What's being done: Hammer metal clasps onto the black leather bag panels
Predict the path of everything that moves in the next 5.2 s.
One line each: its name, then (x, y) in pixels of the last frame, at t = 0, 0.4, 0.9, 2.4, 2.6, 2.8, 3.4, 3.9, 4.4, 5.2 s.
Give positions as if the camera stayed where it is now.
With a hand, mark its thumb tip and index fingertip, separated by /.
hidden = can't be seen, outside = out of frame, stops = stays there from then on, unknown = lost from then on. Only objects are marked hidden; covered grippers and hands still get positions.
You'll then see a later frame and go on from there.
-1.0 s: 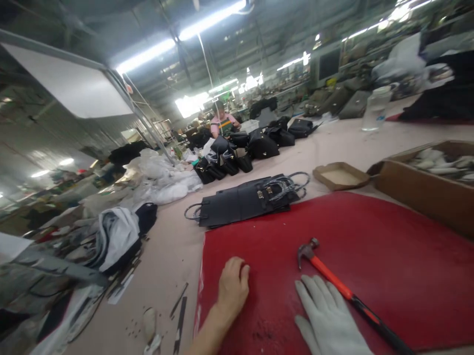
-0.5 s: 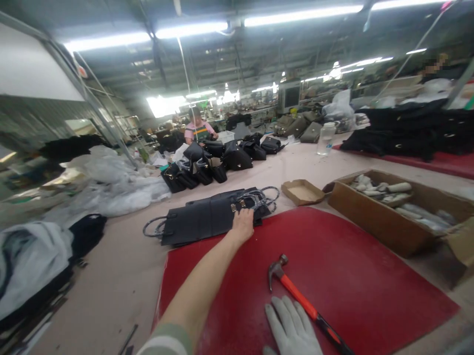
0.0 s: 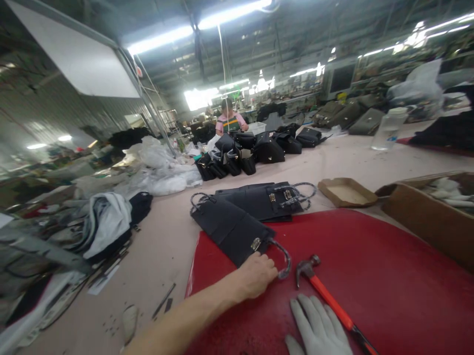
black leather bag panel with handles: (233, 230) (228, 273) (231, 288) (232, 279) stops
punch tool wrapped in white tape: (130, 325) (130, 325) (130, 325) (116, 328) (110, 331) (159, 335) outside outside outside outside
left hand: (269, 278)/(269, 279) outside outside (128, 328)/(115, 335) (127, 327)/(119, 335) (172, 340)/(173, 327) (189, 354)/(188, 343) outside/(205, 345) outside/(207, 343) outside/(209, 348)
right hand: (295, 331)/(292, 304) (289, 332)/(290, 305) (290, 337)/(286, 312) outside/(250, 318) stops

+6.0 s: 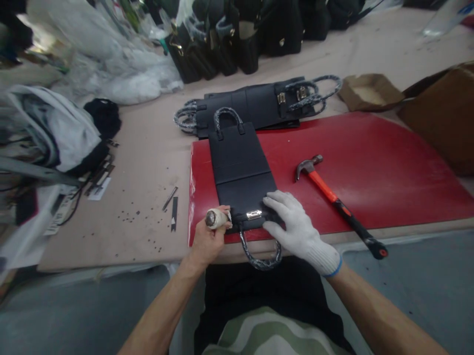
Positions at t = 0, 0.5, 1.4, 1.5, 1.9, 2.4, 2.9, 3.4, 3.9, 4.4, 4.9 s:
claw hammer with orange and black handle: (336, 201) (336, 199) hidden (292, 236) (330, 208) (332, 203) stops
punch tool wrapped in white tape: (218, 218) (223, 214) (228, 210) (229, 211) (230, 212) (225, 219) (205, 213) (225, 206) (239, 208) (236, 208) (242, 215)
left hand: (227, 221)/(228, 214) (230, 220)/(232, 210) (231, 219)/(234, 215) (232, 220)/(235, 216) (231, 220)/(234, 215) (231, 222)/(231, 210) (217, 215)/(218, 210) (239, 208)/(236, 202) (253, 212)/(251, 205) (251, 212)/(249, 206) (257, 217)/(254, 210)
right hand: (269, 219)/(266, 200) (337, 205)/(340, 195) (321, 242)/(290, 229) (290, 247)/(284, 248) (321, 208)/(326, 213) (276, 218)/(272, 201) (278, 219)/(273, 201) (264, 226)/(268, 203) (269, 226)/(269, 206) (279, 226)/(269, 208) (279, 226)/(269, 208)

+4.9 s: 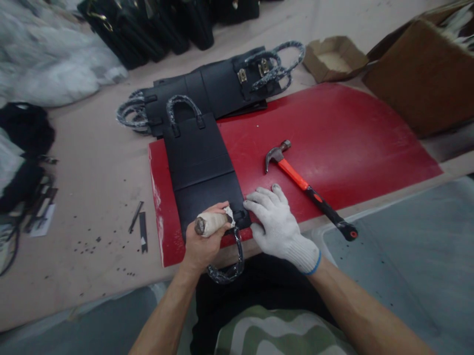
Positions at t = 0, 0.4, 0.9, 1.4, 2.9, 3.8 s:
punch tool wrapped in white tape: (213, 223) (220, 229) (219, 225) (219, 228) (230, 213) (231, 212)
left hand: (230, 221)/(226, 214) (234, 225)/(230, 216) (232, 222)/(229, 215) (232, 224)/(228, 217) (236, 217)/(238, 218) (237, 217)/(237, 218)
right hand: (256, 224)/(244, 206) (256, 224)/(244, 206) (256, 224)/(244, 206) (257, 224)/(244, 206) (314, 196)/(309, 189) unknown

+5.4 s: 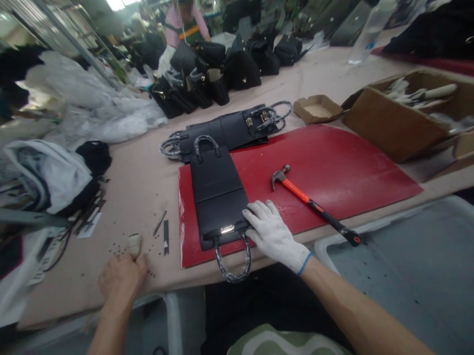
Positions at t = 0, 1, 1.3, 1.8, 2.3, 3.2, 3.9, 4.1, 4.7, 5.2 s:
flat dark metal chisel: (166, 237) (166, 237) (166, 237) (166, 237) (166, 237) (166, 237) (166, 237) (167, 233) (184, 229) (182, 236)
left hand: (145, 250)/(139, 258) (200, 244)/(215, 244) (202, 247)/(215, 241) (208, 248)/(221, 242) (211, 249)/(222, 242) (164, 219)/(162, 219) (170, 232)/(163, 241) (169, 235)/(164, 242) (190, 230)/(187, 227) (189, 239)/(187, 235)
right hand: (250, 229)/(243, 213) (246, 230)/(245, 233) (252, 231)/(241, 234) (251, 234)/(241, 213) (247, 238)/(238, 225) stops

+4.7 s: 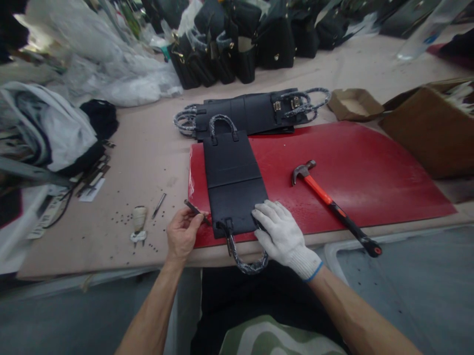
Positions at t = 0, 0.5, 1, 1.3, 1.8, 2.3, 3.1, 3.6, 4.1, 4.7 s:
flat dark metal chisel: (196, 211) (192, 218) (189, 219) (188, 224) (223, 225) (225, 225) (227, 225) (228, 222) (232, 217) (236, 211)
left hand: (201, 213)/(197, 209) (199, 221)/(196, 217) (201, 220)/(195, 215) (201, 223)/(197, 218) (232, 224)/(231, 220) (234, 223)/(232, 220) (236, 224)/(234, 220) (236, 221)/(235, 218) (237, 219)/(239, 216) (239, 218)/(242, 216)
right hand: (258, 230)/(252, 214) (258, 230)/(252, 213) (258, 230)/(253, 213) (257, 230)/(253, 213) (258, 229)/(253, 213) (258, 229)/(252, 213) (258, 229)/(252, 213) (259, 230)/(252, 214) (258, 230)/(253, 214) (334, 209)/(336, 196)

